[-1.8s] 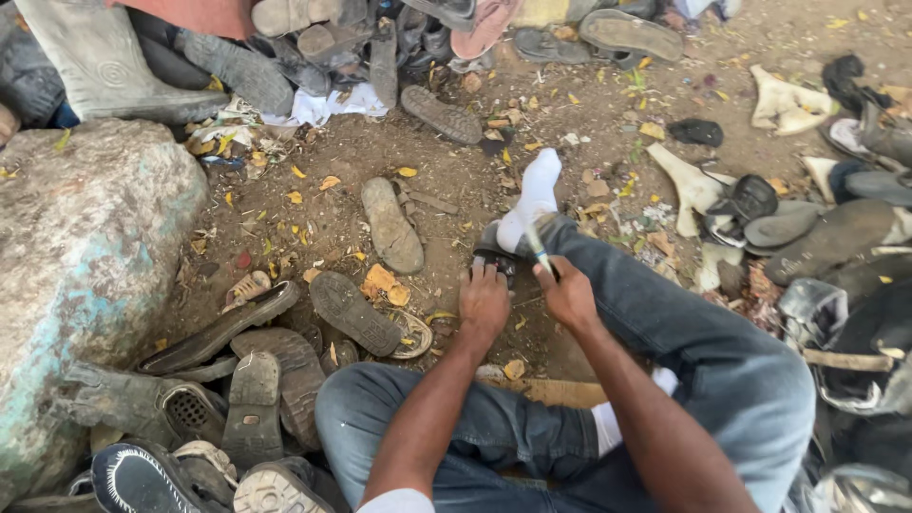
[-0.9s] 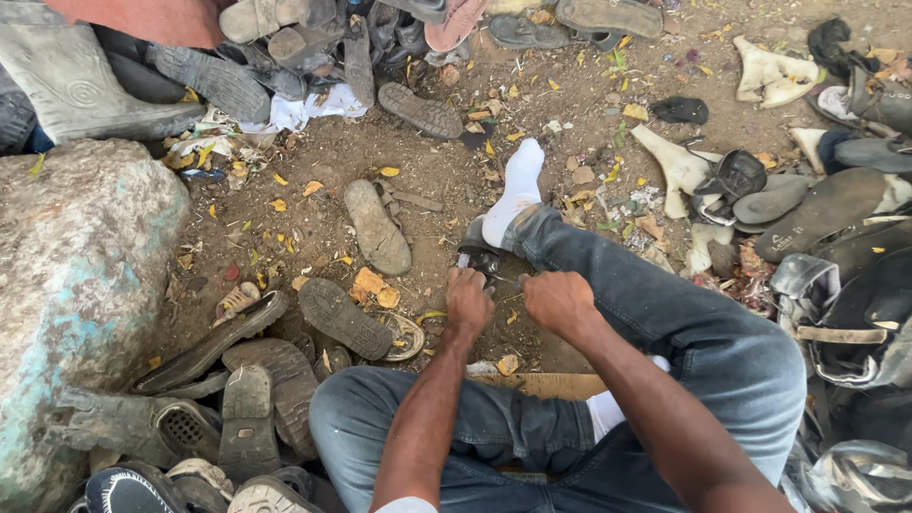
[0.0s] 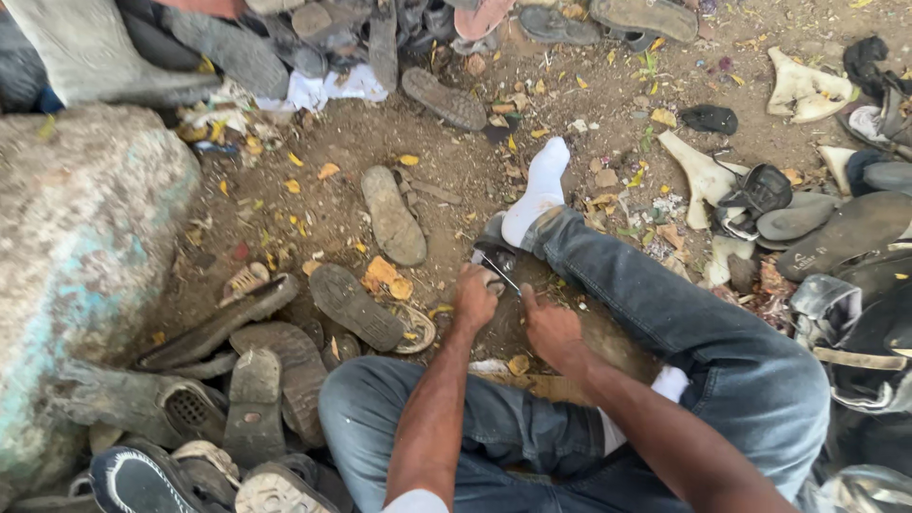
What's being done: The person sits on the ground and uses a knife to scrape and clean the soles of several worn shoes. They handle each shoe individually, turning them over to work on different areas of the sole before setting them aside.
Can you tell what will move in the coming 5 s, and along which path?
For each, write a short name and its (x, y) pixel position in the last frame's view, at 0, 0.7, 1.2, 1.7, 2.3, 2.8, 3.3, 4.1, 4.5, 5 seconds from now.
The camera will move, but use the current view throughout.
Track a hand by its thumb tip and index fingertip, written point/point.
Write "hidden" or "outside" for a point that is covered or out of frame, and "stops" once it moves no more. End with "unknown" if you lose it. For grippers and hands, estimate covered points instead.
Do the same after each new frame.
knife with steel blade: (513, 285) (519, 300) (513, 299) (519, 303) (532, 318) (522, 302) (531, 309) (554, 299) (544, 303) (535, 292)
black shoe with pale sole: (493, 256) (489, 253) (490, 257) (498, 254) (516, 257) (517, 255) (524, 262) (509, 276) (507, 274) (507, 268)
left hand: (502, 284)/(497, 279) (498, 279)/(494, 271) (502, 283)/(499, 271) (519, 280)/(517, 270) (538, 271)/(539, 261) (537, 255)/(537, 245) (505, 283)/(526, 266) (547, 280)/(534, 272) (540, 269)/(525, 264) (525, 239)/(513, 244)
right hand: (532, 323)/(526, 283) (537, 323)/(530, 298) (503, 305)/(507, 305) (509, 311)/(514, 310) (524, 322)/(527, 315) (518, 311)/(524, 302) (515, 299)/(519, 292) (546, 305)/(549, 297) (538, 316)/(542, 307) (533, 303)/(536, 294)

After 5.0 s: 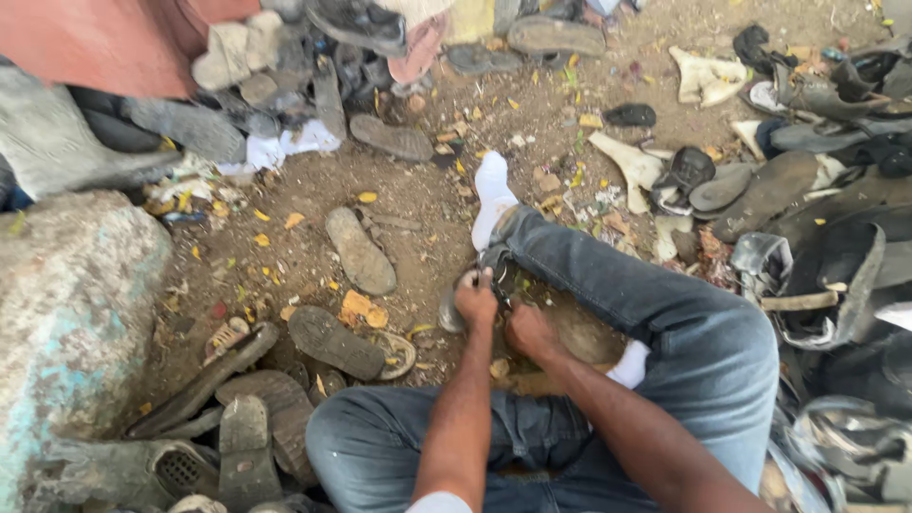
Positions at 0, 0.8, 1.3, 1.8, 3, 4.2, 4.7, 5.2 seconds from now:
knife with steel blade: (507, 302) (501, 289) (488, 292) (511, 308) (486, 293) (493, 326) (499, 347) (505, 340)
black shoe with pale sole: (477, 285) (469, 264) (465, 277) (473, 270) (462, 275) (474, 286) (485, 288) (491, 287)
left hand: (488, 255)/(479, 261) (468, 248)/(469, 256) (446, 246)/(447, 255) (467, 254)/(453, 262) (465, 261)/(468, 285) (444, 264)/(452, 280) stops
right hand: (506, 313)/(509, 305) (499, 301)/(500, 292) (500, 302)/(503, 302) (510, 320)/(513, 310) (493, 308)/(500, 309) (488, 345)/(488, 350) (496, 355)/(494, 340) (495, 356)/(505, 339)

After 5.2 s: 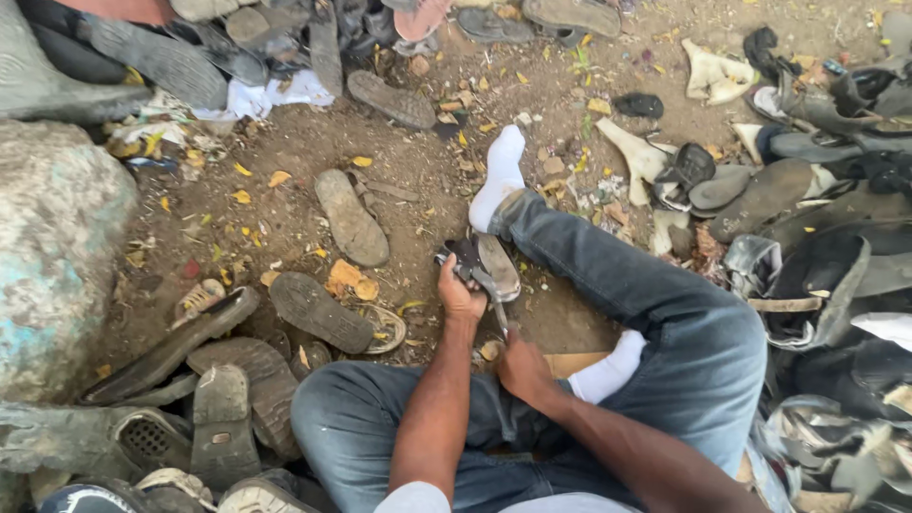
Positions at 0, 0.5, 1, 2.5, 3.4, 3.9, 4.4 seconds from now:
knife with steel blade: (502, 319) (495, 308) (518, 265) (491, 285) (497, 314) (507, 328) (535, 299)
dark shoe upper piece: (460, 261) (463, 261) (448, 244) (451, 291) (445, 338) (445, 359) (414, 296)
left hand: (449, 246)/(457, 259) (444, 243)/(454, 258) (459, 248)/(456, 208) (460, 254)/(448, 264) (481, 305)/(469, 316) (508, 333)/(496, 345) (460, 262)/(434, 243)
right hand: (491, 334)/(501, 318) (490, 323)/(501, 317) (511, 268)/(515, 243) (505, 299)/(494, 276) (525, 325)/(506, 292) (530, 348)/(514, 305) (541, 315)/(536, 302)

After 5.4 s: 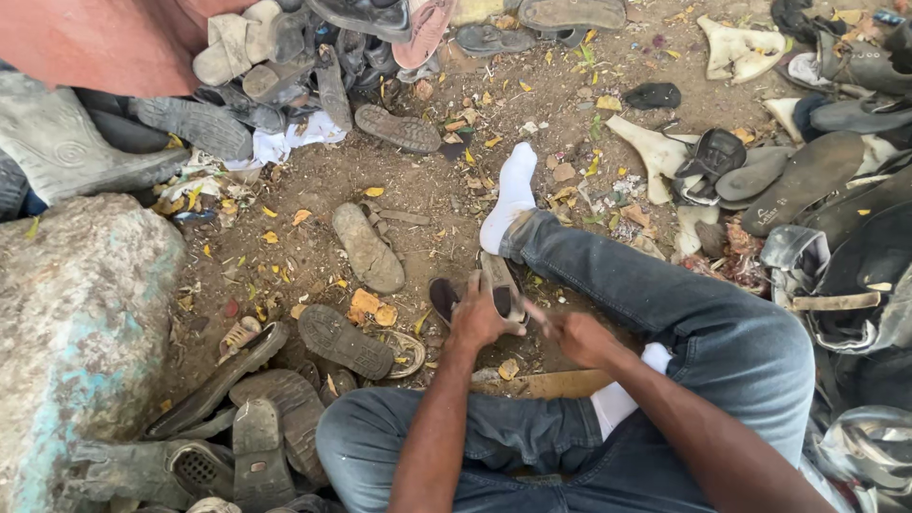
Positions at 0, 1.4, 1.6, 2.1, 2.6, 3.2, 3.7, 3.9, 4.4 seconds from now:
knife with steel blade: (539, 316) (520, 314) (521, 312) (543, 271) (512, 295) (509, 295) (507, 296) (514, 287) (522, 287)
black shoe with pale sole: (499, 292) (498, 285) (498, 285) (473, 290) hidden hidden hidden hidden hidden
dark shoe upper piece: (456, 301) (872, 427) (656, 290) hidden hidden hidden hidden hidden hidden
dusty brown strapped sandal: (368, 248) (368, 248) (368, 248) (368, 248) (364, 243) (413, 220) (422, 221) (430, 255) (457, 272)
left hand: (527, 335)/(482, 267) (835, 434)/(840, 394) (673, 310)/(652, 279) (464, 299)/(472, 300) (384, 245)/(374, 260) (407, 239)/(381, 223) (420, 241)/(404, 205) (422, 253)/(406, 245) (480, 282)/(450, 250)
right hand: (544, 327)/(542, 328) (530, 335)/(530, 309) (538, 335)/(534, 308) (549, 302)/(548, 272) (524, 319)/(523, 295) (522, 321)/(522, 301) (522, 321)/(524, 296) (522, 312)/(523, 290) (528, 309)/(529, 286)

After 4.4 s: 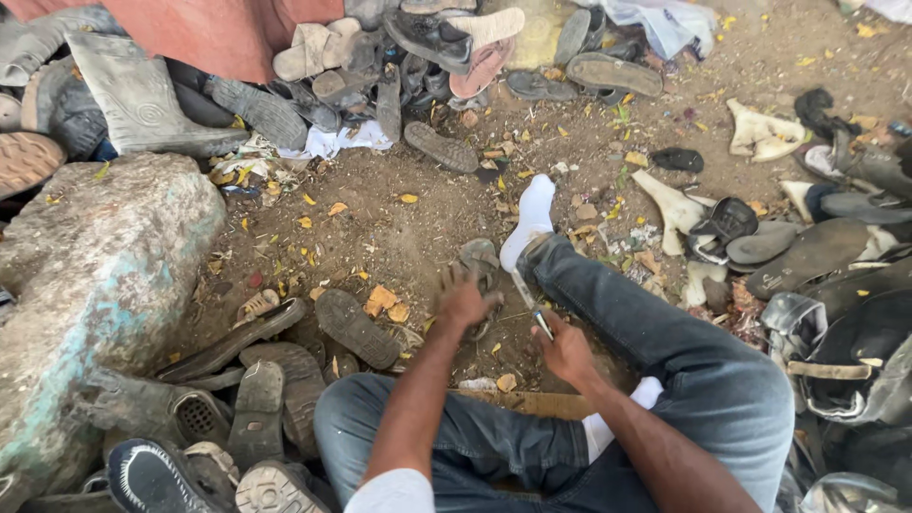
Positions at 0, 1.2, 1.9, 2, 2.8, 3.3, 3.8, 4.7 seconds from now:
knife with steel blade: (533, 306) (520, 316) (516, 322) (521, 316) (503, 279) (503, 286) (502, 284) (496, 279)
dusty brown strapped sandal: (473, 285) (466, 308) (463, 315) (463, 312) (459, 312) stops
left hand: (495, 295)/(472, 262) (496, 294)/(509, 282) (492, 294)/(503, 288) (499, 294)/(503, 287) (497, 297)/(499, 282) stops
right hand: (535, 327)/(540, 307) (521, 329)/(518, 324) (518, 337)/(520, 328) (517, 333)/(520, 326) (512, 296)/(512, 281) (512, 305)/(511, 291) stops

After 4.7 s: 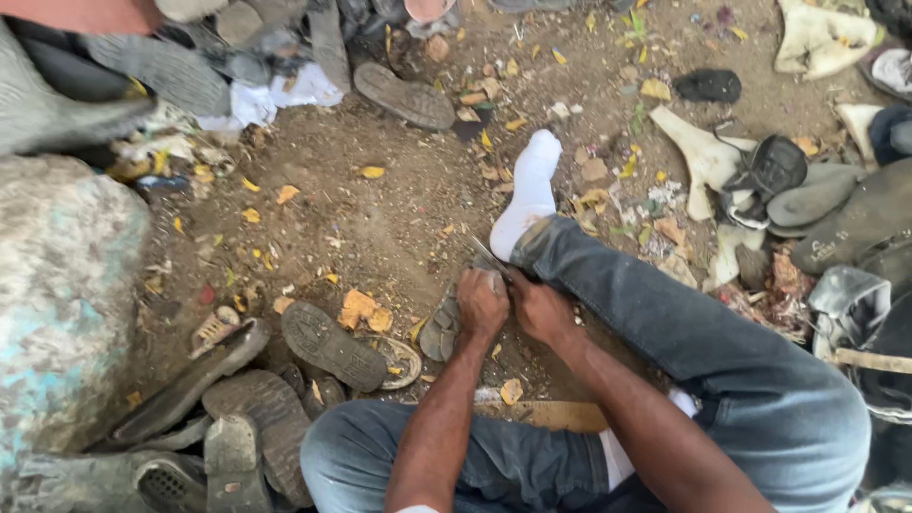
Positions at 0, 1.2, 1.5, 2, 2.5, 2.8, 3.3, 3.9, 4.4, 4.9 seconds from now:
knife with steel blade: (494, 261) (509, 290) (518, 306) (514, 305) (511, 304) (511, 313) (503, 298) (509, 324) (498, 319) (496, 315)
dusty brown strapped sandal: (453, 309) (453, 315) (456, 314) (454, 315) (452, 313) (452, 314) (468, 305) (463, 314) (476, 310) (474, 306)
left hand: (499, 271)/(497, 271) (500, 269)/(498, 263) (495, 271)/(492, 266) (490, 269)/(487, 263) (486, 263)/(486, 259) (481, 264)/(482, 260) (450, 252)/(421, 234) (472, 295)/(463, 278) (481, 282)/(475, 274) (477, 282)/(472, 275)
right hand: (518, 297)/(517, 275) (520, 319)/(513, 284) (518, 320)/(515, 301) (517, 318)/(515, 299) (516, 329)/(518, 311) (513, 336)/(516, 312) (511, 328)/(516, 302) (505, 340)/(509, 324) (494, 328)/(495, 317) (497, 327)/(500, 322)

